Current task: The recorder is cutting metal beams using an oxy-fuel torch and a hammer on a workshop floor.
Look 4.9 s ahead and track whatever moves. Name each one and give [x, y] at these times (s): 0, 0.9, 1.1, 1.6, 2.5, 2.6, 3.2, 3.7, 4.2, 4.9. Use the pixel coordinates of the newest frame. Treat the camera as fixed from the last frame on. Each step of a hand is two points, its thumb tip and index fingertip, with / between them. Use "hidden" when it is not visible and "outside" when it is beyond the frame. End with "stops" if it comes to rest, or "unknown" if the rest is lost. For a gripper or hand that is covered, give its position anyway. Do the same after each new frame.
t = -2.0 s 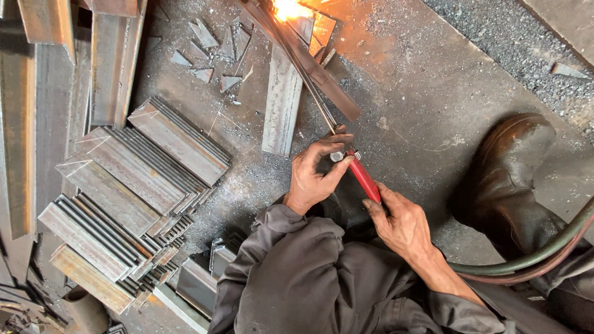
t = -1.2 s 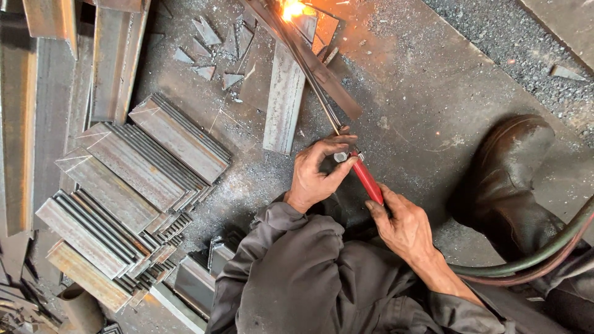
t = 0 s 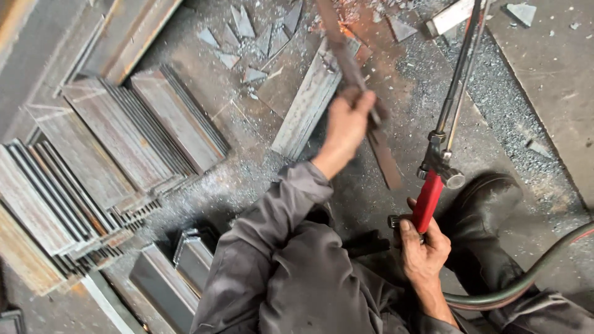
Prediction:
oxy-fuel cutting torch with red handle: [434, 174] [478, 187] [475, 180] [486, 185] [473, 173] [478, 166] [494, 173] [493, 189] [488, 171] [456, 160]
short grey angle iron piece: [314, 97] [314, 97] [313, 85] [312, 85] [258, 55] [272, 61] [372, 122] [429, 50] [461, 74] [461, 74]
rusty straight guide bar with handle: [360, 93] [388, 110] [415, 128] stops
left hand: [370, 94]/[377, 99] [392, 139]/[380, 127] [334, 135]/[298, 98] [296, 125]/[277, 102] [246, 74]/[270, 66] [260, 90]/[275, 79] [355, 155]/[347, 123] [414, 86]/[393, 71] [400, 146]/[397, 124] [481, 166]/[491, 134]
right hand: [405, 221]/[412, 204] [420, 239]/[425, 218] [418, 233]/[422, 218] [425, 233]/[427, 214] [424, 233]/[427, 213] [420, 228]/[424, 205] [428, 232]/[428, 206] [427, 242]/[422, 215] [445, 216]/[421, 197] [426, 193]/[400, 190]

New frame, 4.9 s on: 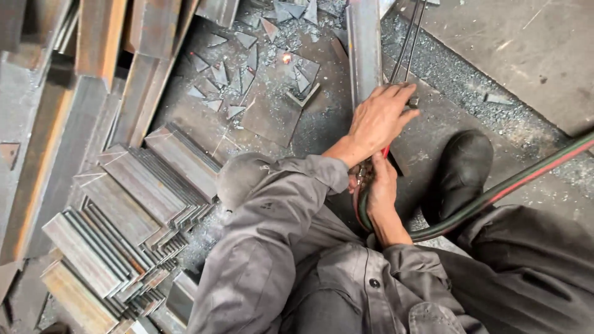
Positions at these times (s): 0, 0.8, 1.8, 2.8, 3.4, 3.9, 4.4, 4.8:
oxy-fuel cutting torch with red handle: [394, 116] [385, 120] [380, 121] stops
left hand: [416, 114]/[412, 86] [410, 116]/[413, 96] [407, 114]/[409, 93] [405, 116]/[406, 98] stops
right hand: [380, 151]/[361, 159] [371, 156]/[356, 167] [365, 158]/[353, 169] [363, 157]/[348, 162] stops

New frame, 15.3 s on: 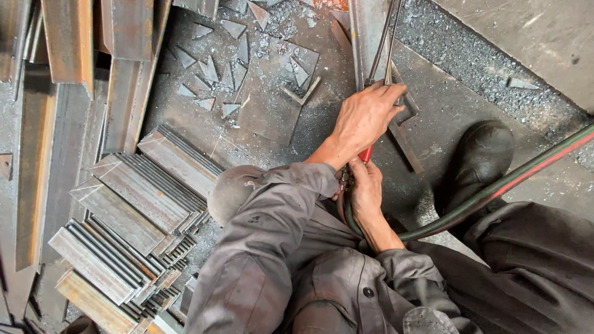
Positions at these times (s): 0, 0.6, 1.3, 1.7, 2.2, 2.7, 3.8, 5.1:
oxy-fuel cutting torch with red handle: [374, 120] [413, 106] [442, 104] [414, 117] hidden hidden [446, 11] outside
short grey angle iron piece: [369, 41] [373, 44] [338, 72] [236, 100] [197, 318] [229, 291] stops
left hand: [402, 109]/[402, 87] [378, 56]/[355, 47] [323, 89]/[312, 98] [185, 160]/[165, 170] outside outside [338, 103]/[334, 108] [395, 61]/[393, 66]
right hand: [355, 156]/[344, 163] [376, 159]/[364, 155] [398, 161]/[381, 157] [394, 169]/[377, 168] unknown

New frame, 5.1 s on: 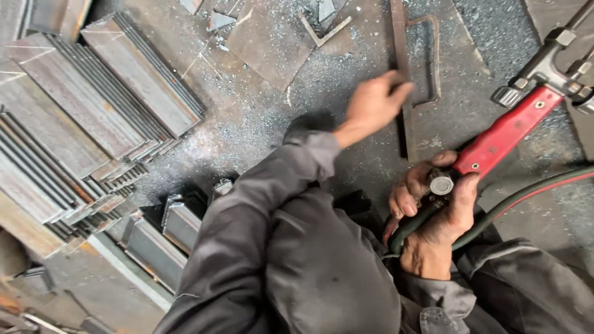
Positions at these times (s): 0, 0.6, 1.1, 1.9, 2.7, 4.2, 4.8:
oxy-fuel cutting torch with red handle: [548, 95] [573, 173] outside [550, 262] [524, 187] [484, 93] [477, 76]
flat square steel plate: [277, 39] [277, 39] [277, 39] [277, 39] [290, 39] [283, 32] [293, 39]
left hand: [412, 82]/[405, 82] [290, 170]/[293, 167] [289, 190]/[282, 177] [280, 173]/[261, 156] [294, 110]/[265, 90] [266, 74]/[253, 70] [241, 54]/[224, 39]
right hand: [484, 180]/[439, 167] [488, 233]/[443, 211] [522, 306]/[469, 268] [511, 290]/[454, 257] [495, 254]/[435, 228] [463, 188]/[412, 184] [456, 175]/[413, 173]

